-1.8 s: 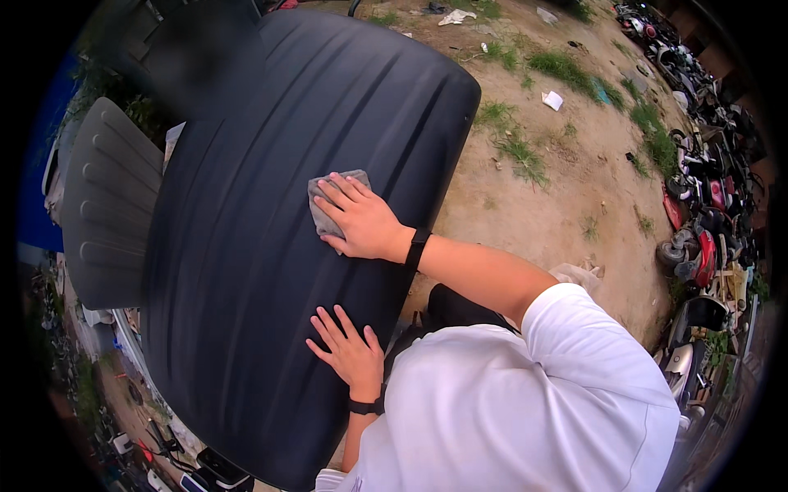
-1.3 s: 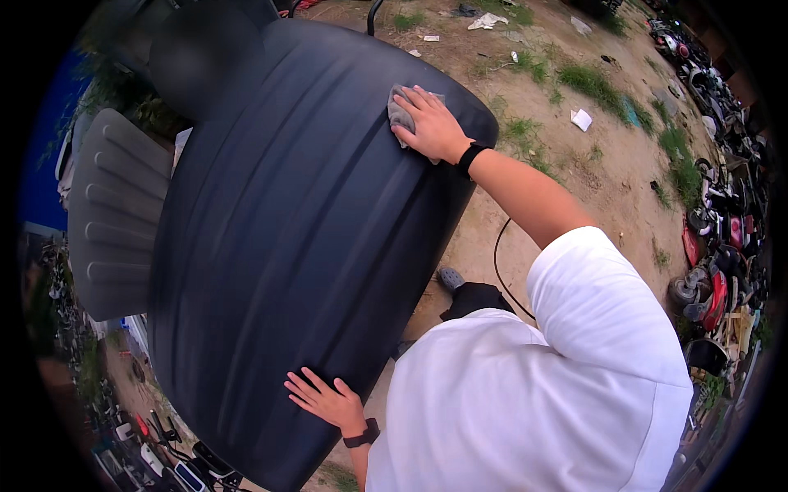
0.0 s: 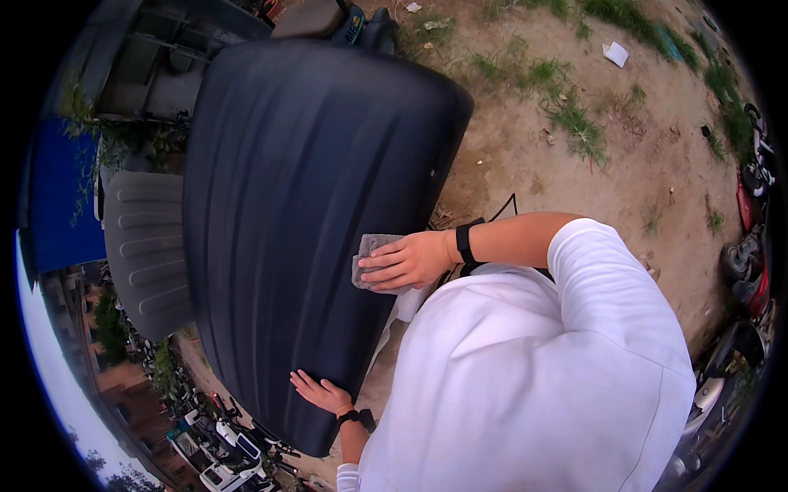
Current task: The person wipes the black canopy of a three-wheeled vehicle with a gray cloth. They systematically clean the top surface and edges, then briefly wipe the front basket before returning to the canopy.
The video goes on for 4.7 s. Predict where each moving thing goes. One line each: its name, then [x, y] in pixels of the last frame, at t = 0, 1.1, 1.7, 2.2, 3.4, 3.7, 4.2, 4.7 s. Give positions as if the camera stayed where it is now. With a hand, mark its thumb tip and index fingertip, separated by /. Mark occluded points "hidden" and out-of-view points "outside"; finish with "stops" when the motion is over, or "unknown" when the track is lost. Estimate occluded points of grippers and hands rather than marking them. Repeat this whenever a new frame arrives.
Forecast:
gray cloth: [380, 263] [389, 77] [264, 294] [324, 77] [264, 94] [288, 52] [220, 126] [207, 256]
right hand: [407, 281]/[379, 286] [354, 80]/[366, 50] [285, 317]/[251, 300] [310, 93]/[297, 71] [254, 104]/[241, 86] [265, 52]/[271, 38] [214, 142]/[201, 130] [209, 272]/[196, 264]

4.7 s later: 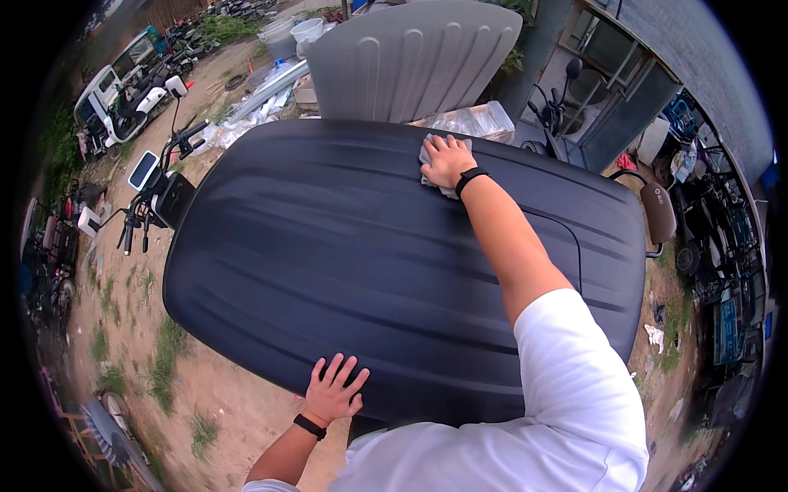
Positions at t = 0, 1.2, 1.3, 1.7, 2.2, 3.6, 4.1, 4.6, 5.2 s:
gray cloth: [443, 165] [263, 200] [286, 203] [486, 241] [610, 299] [285, 202] [243, 186] [221, 207] [332, 310]
left hand: [358, 392]/[366, 370] [373, 400]/[380, 379] [366, 397]/[374, 375] [351, 386]/[359, 359] [350, 384]/[358, 357] [370, 403]/[377, 376] [266, 344]/[269, 321] [262, 347]/[266, 326] [265, 326]/[266, 305]
right hand: [424, 166]/[428, 140] [246, 216]/[250, 185] [268, 221]/[272, 187] [469, 243]/[478, 208] [602, 295]/[617, 266] [252, 213]/[273, 175] [216, 198]/[234, 170] [195, 227]/[212, 197] [325, 307]/[352, 290]

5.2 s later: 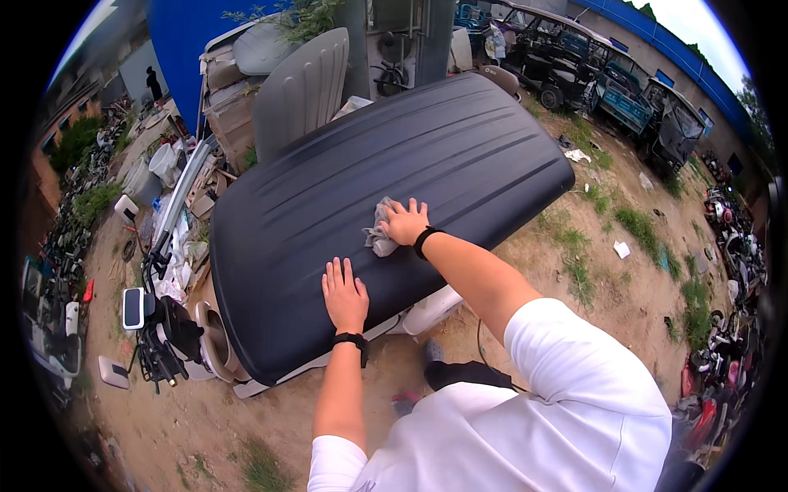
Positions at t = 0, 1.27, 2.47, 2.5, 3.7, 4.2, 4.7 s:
gray cloth: [385, 228] [562, 183] [579, 126] [580, 126] [527, 93] [520, 86] [477, 80]
left hand: [355, 280]/[345, 261] [567, 196]/[555, 184] [582, 135]/[572, 119] [583, 133]/[571, 119] [530, 101]/[521, 94] [527, 100]/[524, 98] [477, 77]/[474, 76]
right hand: [381, 226]/[385, 206] [569, 177]/[563, 171] [582, 128]/[580, 121] [582, 126]/[580, 120] [528, 88]/[528, 81] [516, 78]/[521, 73] [471, 75]/[461, 66]

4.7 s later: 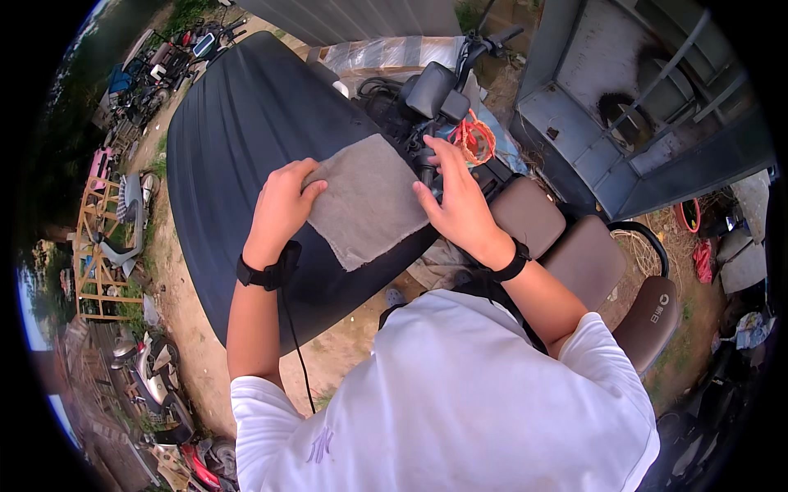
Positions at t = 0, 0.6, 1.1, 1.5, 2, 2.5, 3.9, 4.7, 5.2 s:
gray cloth: [364, 200] [348, 161] [297, 91] [329, 113] [336, 127] [362, 172] [305, 304] [255, 344] [245, 408]
left hand: [321, 187]/[313, 175] [372, 164]/[380, 142] [312, 87]/[318, 83] [353, 118]/[357, 119] [355, 140]/[360, 129] [392, 203]/[403, 170] [349, 306]/[341, 285] [276, 345]/[261, 333] [239, 418]/[240, 401]
right hand: [421, 188]/[431, 144] [462, 208]/[460, 186] [511, 211]/[511, 201] [483, 218]/[481, 211] [494, 231]/[490, 225] [500, 236]/[495, 231] [461, 282]/[456, 279] [349, 372]/[330, 363] [251, 406]/[243, 387]

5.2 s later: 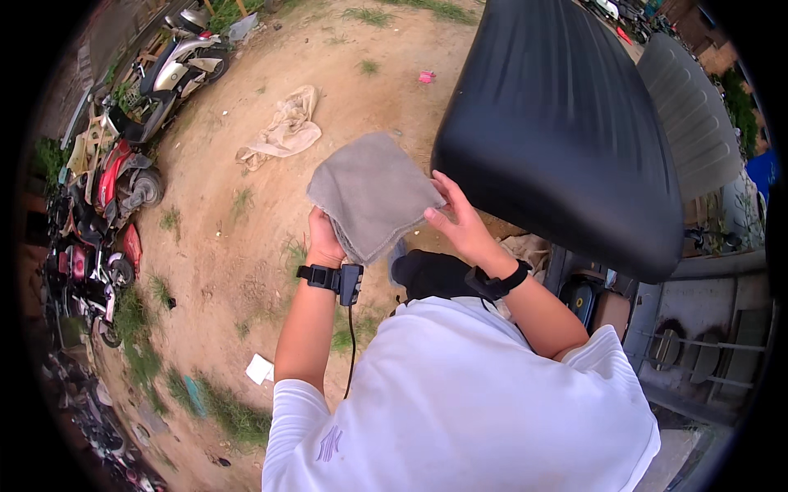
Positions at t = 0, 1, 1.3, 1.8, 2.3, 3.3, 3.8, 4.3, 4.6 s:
gray cloth: [372, 194] [315, 59] [509, 24] [543, 34] [547, 23] [650, 148] [644, 118] [629, 84] [621, 73]
left hand: [324, 191]/[350, 179] [260, 82]/[269, 88] [336, 31]/[340, 34] [415, 6]/[420, 9] outside outside/[525, 1] outside/[517, 2] outside outside
right hand: [426, 209]/[430, 181] [319, 61]/[325, 50] [501, 21]/[527, 23] [530, 32]/[545, 29] [534, 22]/[550, 22] [657, 141]/[667, 160] [648, 111]/[650, 123] [632, 77]/[635, 88] [624, 65]/[628, 77]

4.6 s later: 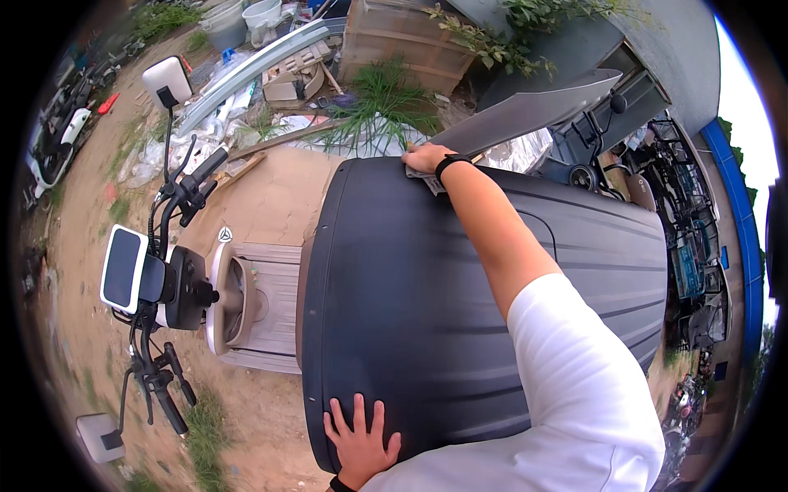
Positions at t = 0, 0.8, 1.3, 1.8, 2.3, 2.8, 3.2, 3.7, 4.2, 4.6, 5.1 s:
gray cloth: [421, 172] [353, 183] [325, 346] [413, 332] [522, 222] [340, 194] [517, 196] [443, 169] [372, 179] [343, 247] [364, 355]
left hand: [396, 434]/[376, 403] [403, 423]/[386, 392] [383, 410]/[366, 386] [380, 416]/[385, 395] [387, 422]/[392, 402] [393, 429]/[398, 408] [396, 431]/[401, 408] [402, 431]/[408, 409] [406, 429]/[409, 406] [400, 425]/[404, 401] [376, 431]/[367, 413]
right hand: [405, 158]/[410, 152] [339, 184]/[341, 164] [323, 372]/[299, 356] [426, 352]/[401, 336] [510, 214]/[517, 188] [333, 203]/[337, 178] [506, 178]/[510, 168] [433, 160]/[430, 155] [351, 170]/[335, 166] [331, 247]/[306, 237] [366, 364]/[332, 351]

